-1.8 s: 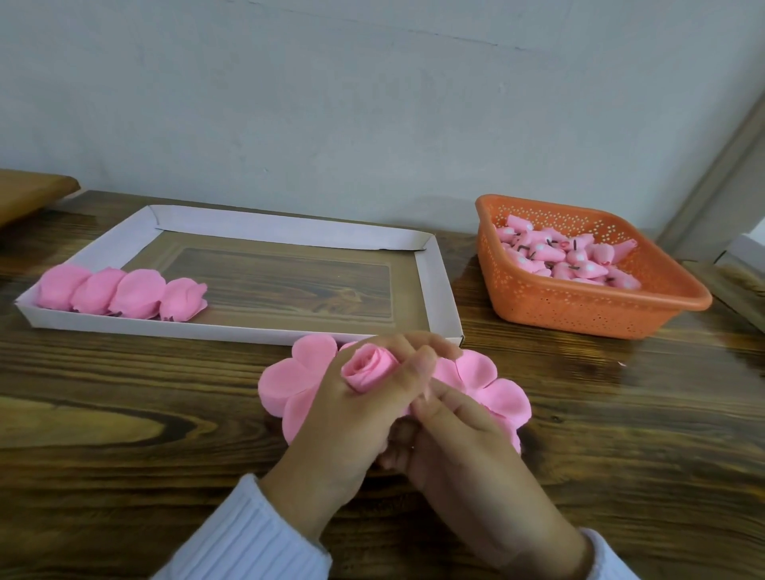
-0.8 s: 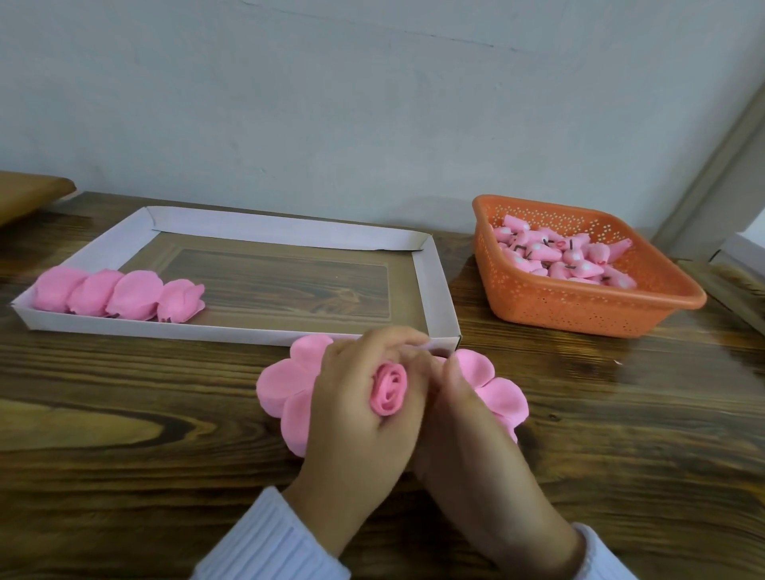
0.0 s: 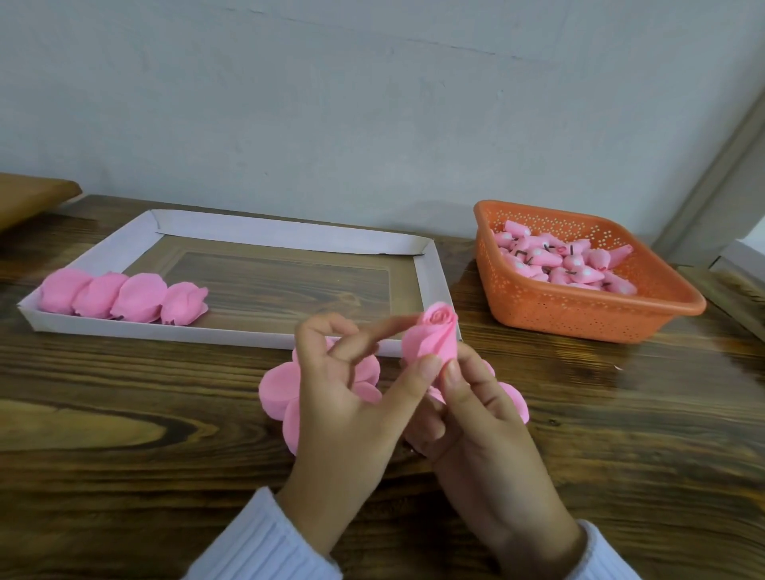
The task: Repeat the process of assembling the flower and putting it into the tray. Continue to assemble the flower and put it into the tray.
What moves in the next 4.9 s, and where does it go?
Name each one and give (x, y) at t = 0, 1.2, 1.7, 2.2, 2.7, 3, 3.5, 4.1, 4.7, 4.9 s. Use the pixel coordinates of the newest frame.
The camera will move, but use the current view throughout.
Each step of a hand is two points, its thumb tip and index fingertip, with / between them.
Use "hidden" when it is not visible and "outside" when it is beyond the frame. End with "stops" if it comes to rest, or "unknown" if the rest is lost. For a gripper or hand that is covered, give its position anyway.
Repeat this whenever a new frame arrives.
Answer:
small pink rose: (432, 338) (239, 289) (226, 305) (221, 300) (215, 303) (209, 306) stops
left hand: (445, 363)/(377, 323) (235, 287)/(226, 298) (218, 293)/(200, 302) (209, 292)/(192, 293) (211, 296)/(189, 300) (238, 272)/(206, 290) (395, 334)/(407, 347) (413, 354)/(425, 364) (445, 368)/(456, 389) (450, 371)/(457, 390)
right hand: (437, 362)/(407, 344) (430, 376)/(397, 356) (428, 378)/(398, 363) (420, 384)/(400, 373) (418, 386)/(403, 373) (420, 387)/(403, 373) (420, 381)/(410, 365) (537, 220)/(536, 212) (519, 264)/(519, 260) (517, 272)/(509, 270)

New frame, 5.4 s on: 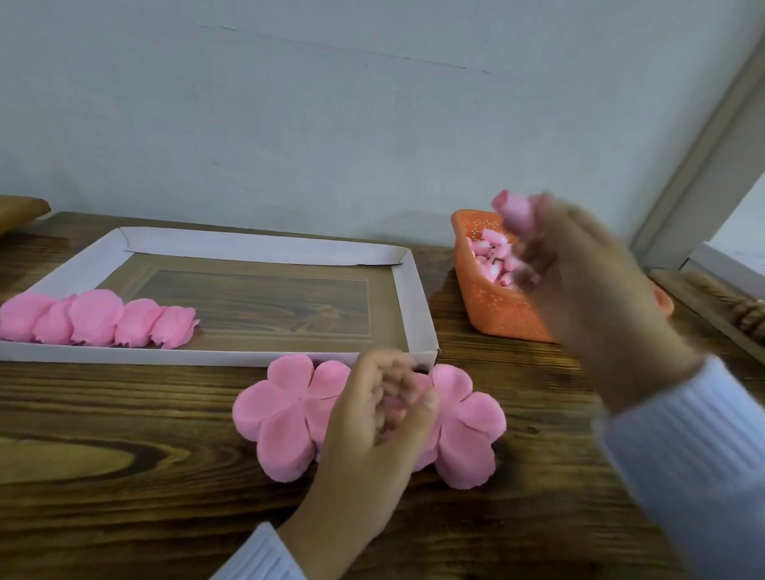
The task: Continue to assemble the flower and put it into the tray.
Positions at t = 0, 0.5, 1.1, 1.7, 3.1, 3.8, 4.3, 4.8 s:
pink bud core with stem: (516, 213) (349, 395) (331, 387) (332, 388) (347, 384) (394, 381) (391, 387) (394, 397)
pink five-petal sheet: (445, 411) (445, 411) (442, 413) (444, 412) (445, 400) (444, 392) (434, 372) (426, 371)
left hand: (444, 394)/(436, 364) (402, 367)/(441, 377) (333, 340)/(342, 381) (336, 345)/(345, 382) (325, 343)/(398, 364) (387, 363)/(413, 373) (406, 379)/(409, 364) (422, 387)/(428, 377)
right hand: (535, 192)/(509, 198) (371, 393)/(346, 397) (446, 373)/(439, 366) (444, 382)/(451, 375) (439, 357)/(440, 370) (441, 355)/(425, 356) (428, 381)/(439, 337) (432, 378)/(456, 327)

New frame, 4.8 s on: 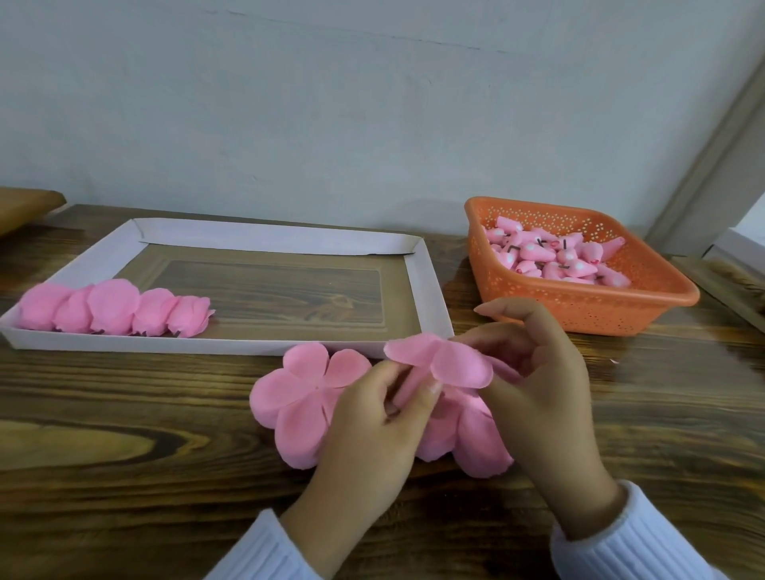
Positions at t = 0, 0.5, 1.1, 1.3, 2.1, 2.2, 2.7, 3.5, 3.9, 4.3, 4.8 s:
pink bud core with stem: (412, 385) (420, 376) (445, 371) (402, 413) (428, 401) (432, 402) (441, 361) (365, 377) (402, 386) (422, 383) (399, 407)
pink five-petal sheet: (445, 359) (436, 368) (448, 368) (407, 413) (430, 400) (434, 401) (457, 357) (366, 382) (403, 392) (420, 397) (403, 413)
left hand: (441, 374)/(446, 365) (447, 386)/(453, 360) (394, 345)/(403, 325) (413, 419)/(435, 333) (457, 421)/(468, 362) (456, 423)/(464, 358) (485, 432)/(449, 336) (433, 364)/(422, 366) (466, 404)/(444, 375) (469, 431)/(462, 368) (465, 401)/(452, 389)
right hand: (450, 366)/(476, 314) (485, 327)/(475, 309) (469, 336)/(463, 335) (419, 375)/(408, 371) (451, 361)/(443, 367) (455, 363)/(446, 351) (487, 359)/(451, 344) (408, 382)/(394, 362) (436, 378)/(423, 377) (441, 394)/(418, 366) (436, 364)/(408, 389)

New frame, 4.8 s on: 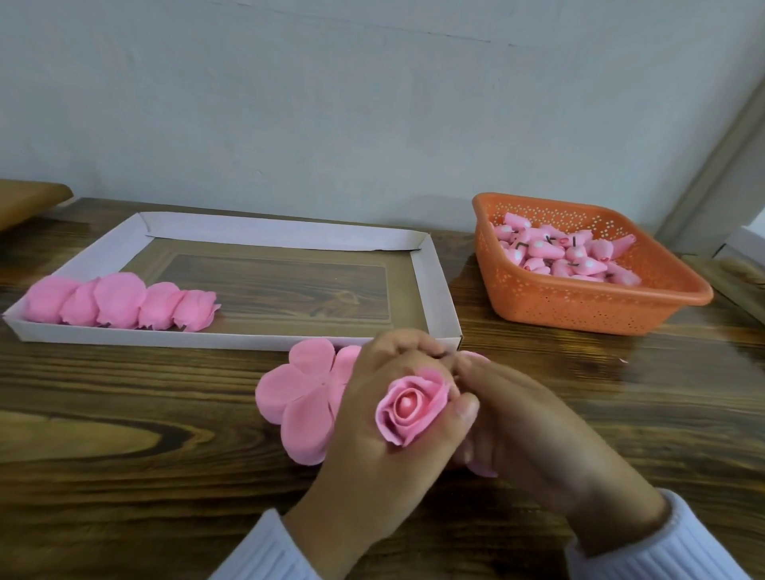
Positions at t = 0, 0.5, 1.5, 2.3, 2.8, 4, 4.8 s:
pink bud core with stem: (408, 404) (352, 379) (267, 353) (300, 345) (358, 346) (408, 366) (443, 360)
pink five-petal sheet: (411, 410) (360, 380) (268, 354) (301, 346) (363, 346) (410, 374) (443, 363)
pink five-petal sheet: (319, 387) (319, 387) (340, 397) (401, 368) (423, 368) (431, 351) (445, 359)
left hand: (476, 400)/(462, 387) (435, 368)/(430, 372) (250, 300)/(267, 329) (287, 307)/(313, 330) (359, 311)/(368, 343) (419, 353)/(440, 344) (394, 335)/(381, 304)
right hand: (444, 361)/(416, 386) (420, 376)/(374, 374) (352, 405)/(362, 424) (433, 328)/(440, 357) (435, 351)/(460, 321) (448, 344)/(481, 300) (463, 324)/(460, 327)

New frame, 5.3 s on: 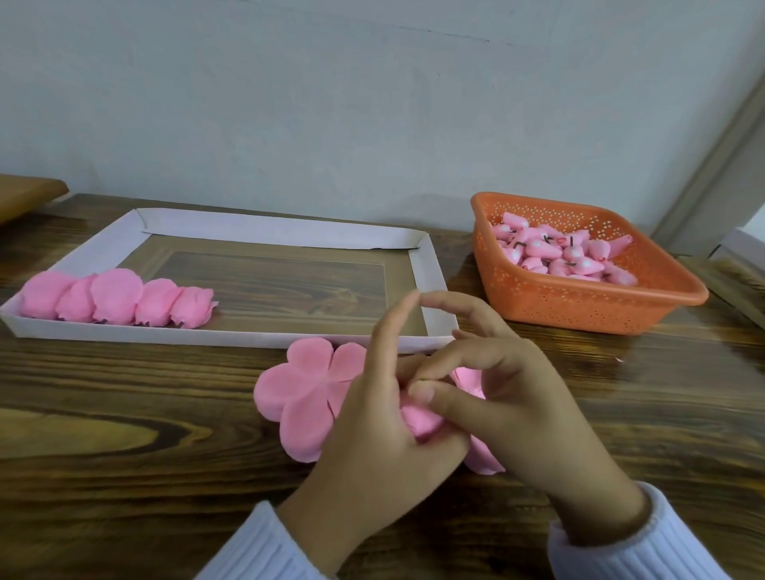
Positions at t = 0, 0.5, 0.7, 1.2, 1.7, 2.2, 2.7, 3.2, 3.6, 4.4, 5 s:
pink bud core with stem: (422, 414) (427, 390) (429, 391) (436, 353) (397, 372) (420, 380) (433, 382) (432, 376) (441, 389) (446, 400) (449, 409)
pink five-petal sheet: (422, 415) (427, 392) (429, 393) (438, 353) (397, 377) (416, 383) (428, 386) (428, 382) (436, 394) (439, 404) (442, 410)
pink five-petal sheet: (424, 414) (430, 389) (431, 390) (446, 350) (398, 378) (413, 383) (425, 385) (426, 384) (431, 391) (435, 389) (440, 394)
left hand: (470, 425)/(436, 290) (465, 408)/(463, 341) (462, 406)/(455, 343) (473, 421)/(426, 299) (471, 404)/(456, 350) (468, 395)/(456, 342) (476, 407)/(462, 343) (470, 415)/(482, 360) (487, 431)/(481, 349) (483, 426)/(455, 337) (484, 442)/(489, 340)
right hand: (403, 399)/(403, 401) (434, 346)/(435, 359) (437, 341)/(436, 345) (465, 339)/(430, 329) (404, 357)/(354, 354) (436, 354)/(426, 354) (433, 352)/(434, 344) (457, 349)/(440, 332) (456, 349)/(426, 355) (466, 336)/(422, 331) (441, 378)/(422, 350)

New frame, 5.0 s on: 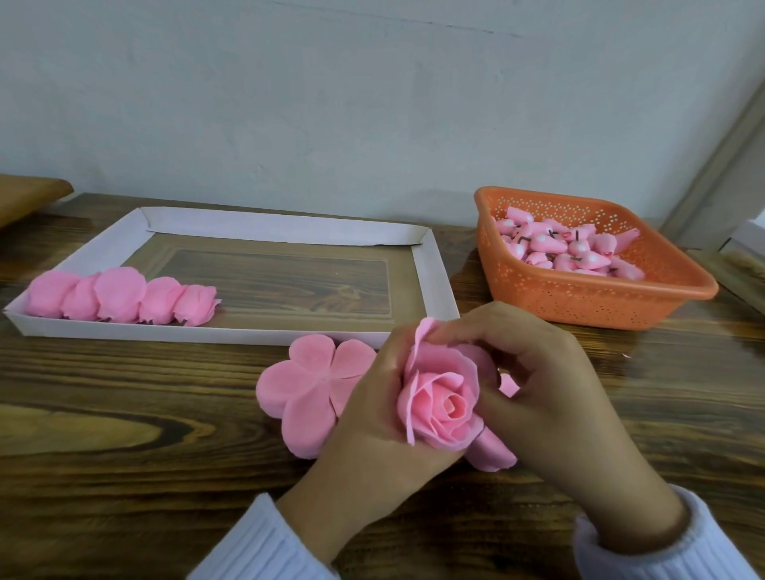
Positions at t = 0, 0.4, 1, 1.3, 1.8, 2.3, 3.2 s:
pink bud core with stem: (451, 405) (446, 409) (426, 367) (422, 360) (427, 359) (433, 366) (436, 348)
pink five-petal sheet: (443, 407) (442, 409) (424, 374) (421, 372) (427, 375) (433, 377) (432, 366)
pink five-petal sheet: (441, 391) (443, 396) (425, 375) (425, 377) (431, 381) (438, 380) (442, 375)
left hand: (486, 440)/(491, 336) (471, 451)/(487, 346) (489, 420)/(480, 372) (482, 415)/(488, 372) (479, 440)/(497, 382) (462, 431)/(480, 371) (438, 369)/(473, 353)
right hand: (442, 375)/(423, 346) (438, 376)/(420, 352) (465, 353)/(453, 348) (491, 401)/(449, 384) (436, 408)/(440, 397) (442, 390)/(409, 360) (460, 395)/(433, 396)

